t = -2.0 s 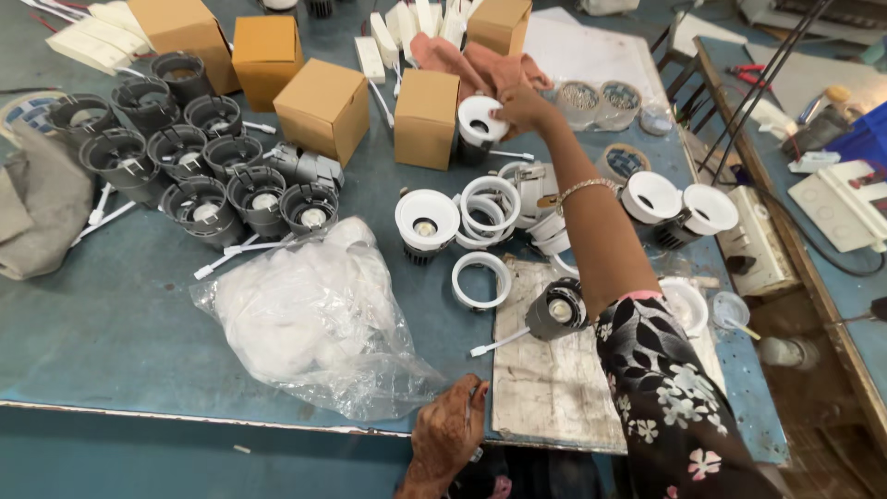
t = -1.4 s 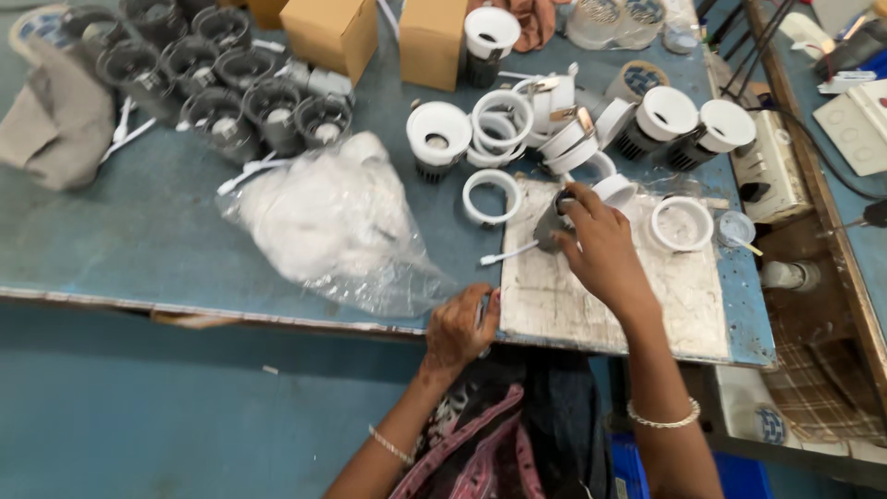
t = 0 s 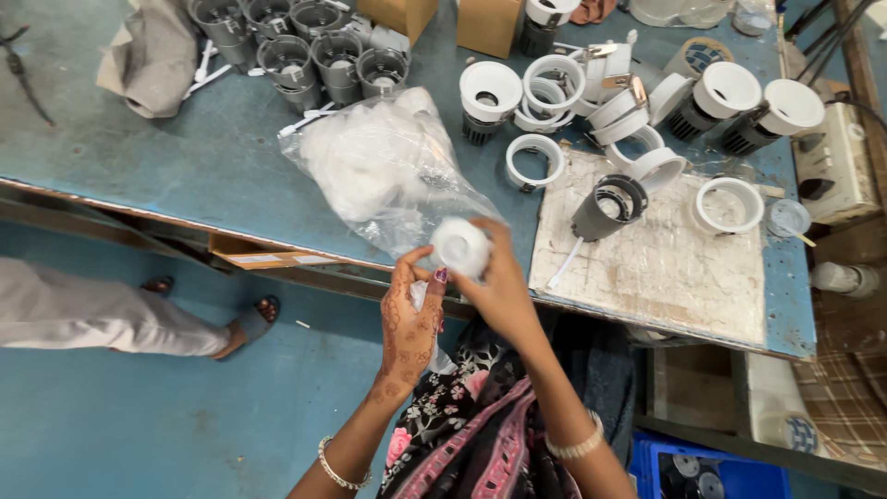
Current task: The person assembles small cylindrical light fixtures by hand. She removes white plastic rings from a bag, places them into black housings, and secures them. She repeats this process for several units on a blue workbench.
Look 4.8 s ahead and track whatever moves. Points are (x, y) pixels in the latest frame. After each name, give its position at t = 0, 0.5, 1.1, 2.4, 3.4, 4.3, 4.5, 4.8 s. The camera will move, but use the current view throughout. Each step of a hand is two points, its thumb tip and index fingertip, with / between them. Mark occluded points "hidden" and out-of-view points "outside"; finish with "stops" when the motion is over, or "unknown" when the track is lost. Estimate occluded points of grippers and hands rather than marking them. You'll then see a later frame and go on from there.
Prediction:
white reflector cone: (462, 247) (548, 351) (547, 394) (581, 353) (564, 355) (607, 345) (592, 356) (577, 342)
crumpled thin plastic wrap: (462, 249) (543, 356) (542, 399) (573, 313) (545, 343) (548, 323) (536, 335) (542, 406)
left hand: (448, 278)/(436, 249) (534, 343)/(527, 348) (531, 381)/(536, 382) (531, 333)/(536, 336) (522, 323)/(532, 318) (528, 339)/(528, 319) (527, 318)/(535, 312) (562, 365)/(568, 344)
right hand: (451, 272)/(472, 223) (569, 383)/(557, 339) (602, 397)/(586, 371) (599, 363)/(585, 330) (588, 360)/(585, 352) (639, 359)/(625, 346) (637, 369)/(624, 350) (612, 353)/(600, 333)

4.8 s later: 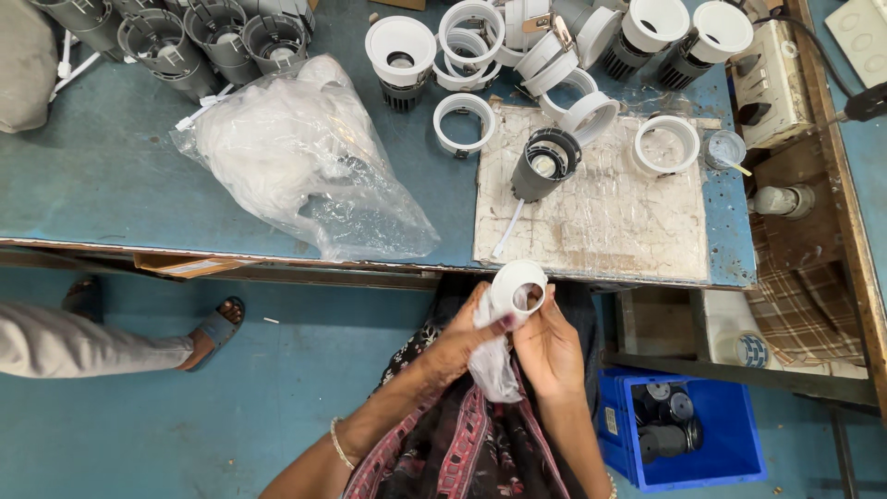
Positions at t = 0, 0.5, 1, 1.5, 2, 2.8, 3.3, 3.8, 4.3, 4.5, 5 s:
black cylindrical housing: (546, 164) (546, 164) (546, 164) (546, 164) (542, 162) (556, 190) (557, 207) (551, 219) stops
white reflector cone: (518, 290) (551, 285) (551, 270) (616, 281) (615, 298) (601, 295) (620, 273) (577, 201) (573, 201) (581, 197) (572, 208)
crumpled thin plastic wrap: (492, 353) (460, 308) (504, 304) (476, 242) (488, 228) (531, 206) (530, 221) (527, 232) (531, 231) stops
left hand: (505, 313)/(511, 292) (458, 288)/(460, 276) (496, 262)/(508, 252) (506, 203)/(500, 205) (552, 206)/(525, 128) (567, 228)/(527, 173) (562, 250)/(534, 192) (557, 259)/(542, 203) stops
right hand: (552, 294)/(540, 278) (588, 290)/(572, 277) (544, 304)/(539, 275) (650, 295)/(635, 278) (652, 294)/(642, 285) (647, 292)/(630, 282) (655, 275)/(653, 255) (574, 229)/(578, 214) (583, 236)/(571, 218) (586, 234)/(575, 219) (578, 242)/(567, 227)

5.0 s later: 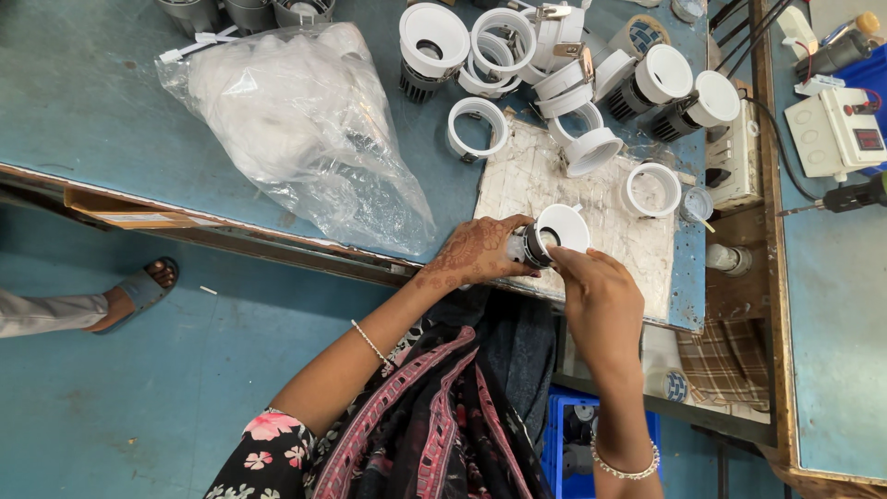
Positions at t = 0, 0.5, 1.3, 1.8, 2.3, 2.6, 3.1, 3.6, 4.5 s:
black cylindrical housing: (538, 244) (539, 245) (539, 245) (538, 249) (529, 251) (529, 252) (529, 250) (532, 257) (510, 218)
white reflector cone: (563, 231) (564, 231) (568, 235) (566, 238) (564, 239) (561, 241) (554, 240) (553, 248) (508, 190)
crumpled thin plastic wrap: (516, 248) (516, 248) (516, 248) (512, 251) (484, 264) (485, 265) (487, 267) (495, 278) (460, 239)
left hand: (536, 281)/(530, 223) (538, 282)/(532, 226) (538, 285)/(532, 227) (538, 285)/(538, 229) (554, 219)/(561, 218) (552, 221)/(550, 219) (546, 215)/(545, 218) (543, 224)/(547, 226) (489, 169)/(487, 189)
right hand: (562, 265)/(555, 249) (565, 264)/(558, 248) (565, 266)/(559, 252) (557, 270)/(555, 259) (557, 270)/(553, 257) (557, 275)/(552, 256) (585, 229)/(575, 223) (584, 240)/(591, 227) (493, 229)/(542, 175)

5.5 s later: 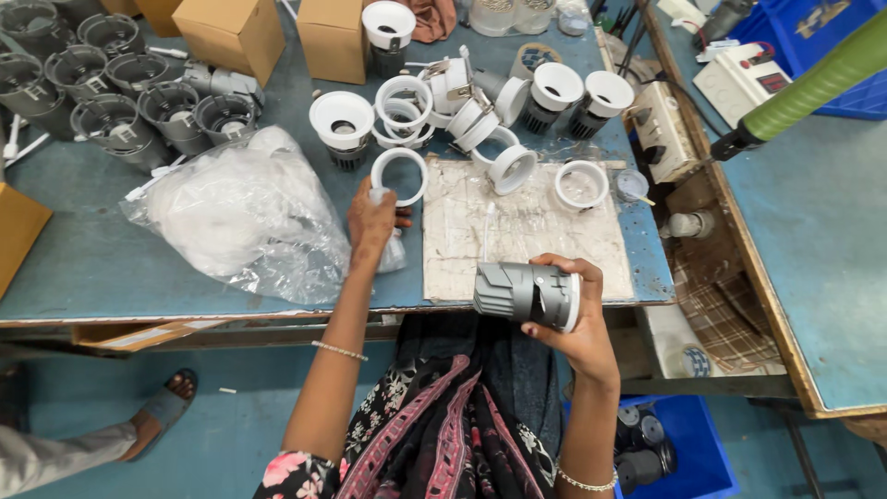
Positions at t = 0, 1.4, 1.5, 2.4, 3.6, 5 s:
black cylindrical housing: (518, 292) (484, 269) (484, 264) (480, 262) (484, 262) (481, 271)
white reflector cone: (571, 302) (507, 262) (505, 252) (498, 241) (490, 246) (488, 297)
white plastic trim ring: (399, 176) (473, 275) (476, 271) (472, 262) (478, 257) (485, 297)
crumpled thin plastic wrap: (389, 245) (434, 328) (433, 330) (439, 312) (456, 321) (446, 312)
left hand: (393, 191)/(390, 178) (469, 262)/(465, 279) (466, 263)/(463, 281) (457, 252)/(469, 239) (466, 261)/(463, 228) (458, 306)/(453, 290)
right hand: (521, 332)/(561, 266) (485, 289)/(506, 228) (481, 281)/(506, 225) (484, 276)/(482, 210) (510, 240)/(513, 247) (508, 309)/(519, 292)

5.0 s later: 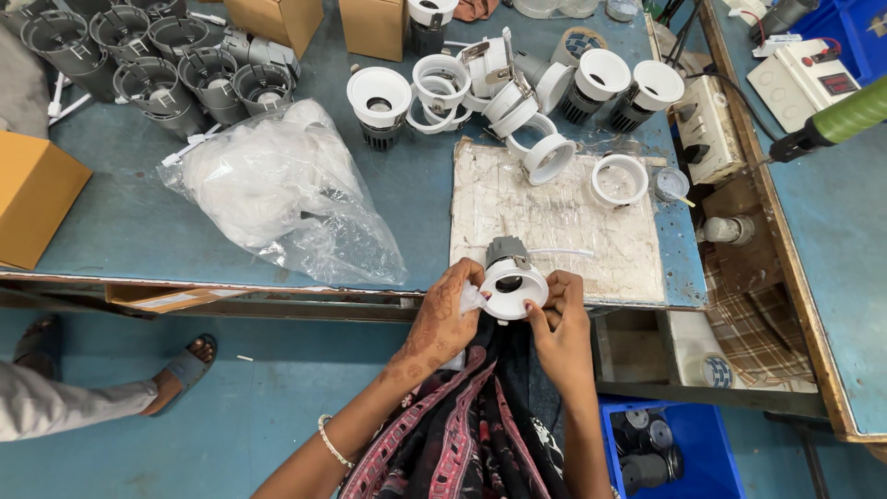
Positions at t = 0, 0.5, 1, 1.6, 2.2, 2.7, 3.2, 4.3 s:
black cylindrical housing: (507, 262) (506, 267) (512, 257) (513, 257) (516, 249) outside (327, 51) (322, 52)
white reflector cone: (513, 288) (504, 302) (516, 279) (516, 276) (519, 240) outside (320, 24) (318, 20)
white plastic trim ring: (513, 288) (504, 297) (516, 278) (516, 276) (519, 241) outside (320, 26) (319, 24)
crumpled thin plastic wrap: (470, 301) (483, 300) (474, 273) (471, 283) (440, 256) (449, 262) (460, 268) (467, 272)
black cylindrical housing: (262, 53) (262, 53) (262, 53) (262, 53) (262, 53) (262, 53) (262, 53) (276, 31)
left hand: (481, 295)/(478, 280) (469, 303)/(487, 280) (491, 274)/(483, 256) (492, 272)/(480, 264) (450, 252)/(446, 243) (457, 259)/(452, 245) (464, 259)/(457, 258) (468, 262)/(460, 259)
right hand: (531, 302)/(545, 286) (521, 304)/(532, 298) (540, 278)/(548, 286) (531, 290)/(542, 287) (535, 233)/(535, 250) outside outside (270, 63)/(260, 39)

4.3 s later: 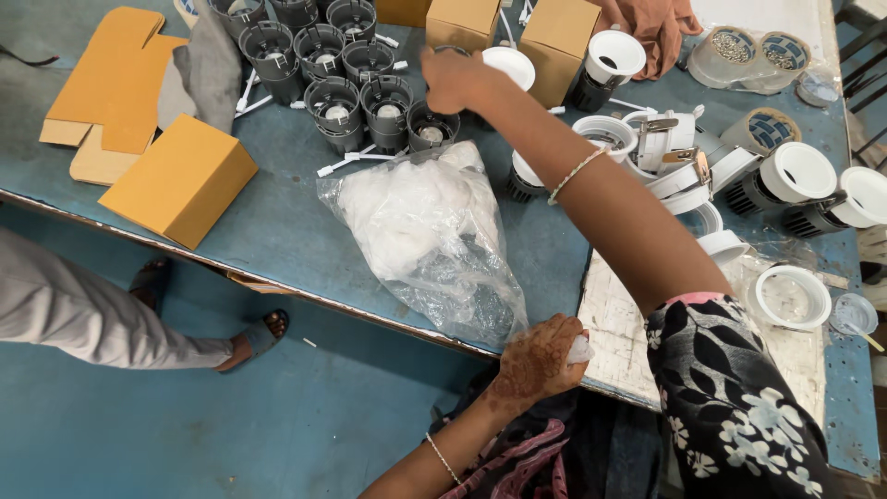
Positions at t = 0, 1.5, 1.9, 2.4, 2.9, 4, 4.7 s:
crumpled thin plastic wrap: (579, 351) (569, 336) (570, 334) (565, 333) (582, 320) (525, 362) (457, 316)
black cylindrical housing: (432, 128) (460, 37) (559, 121) (626, 292) (630, 296) (574, 284) (578, 282)
black cylindrical housing: (388, 112) (395, 16) (499, 61) (623, 245) (630, 251) stops
black cylindrical housing: (446, 67) outside (602, 86) (649, 200) (677, 270) (725, 347) (722, 355)
left hand: (583, 340)/(575, 334) (577, 331)/(569, 323) (576, 328)/(570, 323) (575, 332)/(569, 313) (623, 335)/(587, 271) (583, 317)/(553, 258) (486, 305)/(441, 278)
right hand: (431, 95)/(426, 70) outside (579, 54)/(540, 38) (645, 273)/(639, 247) (676, 312)/(703, 268) (701, 354)/(757, 345) (606, 356)/(598, 334)

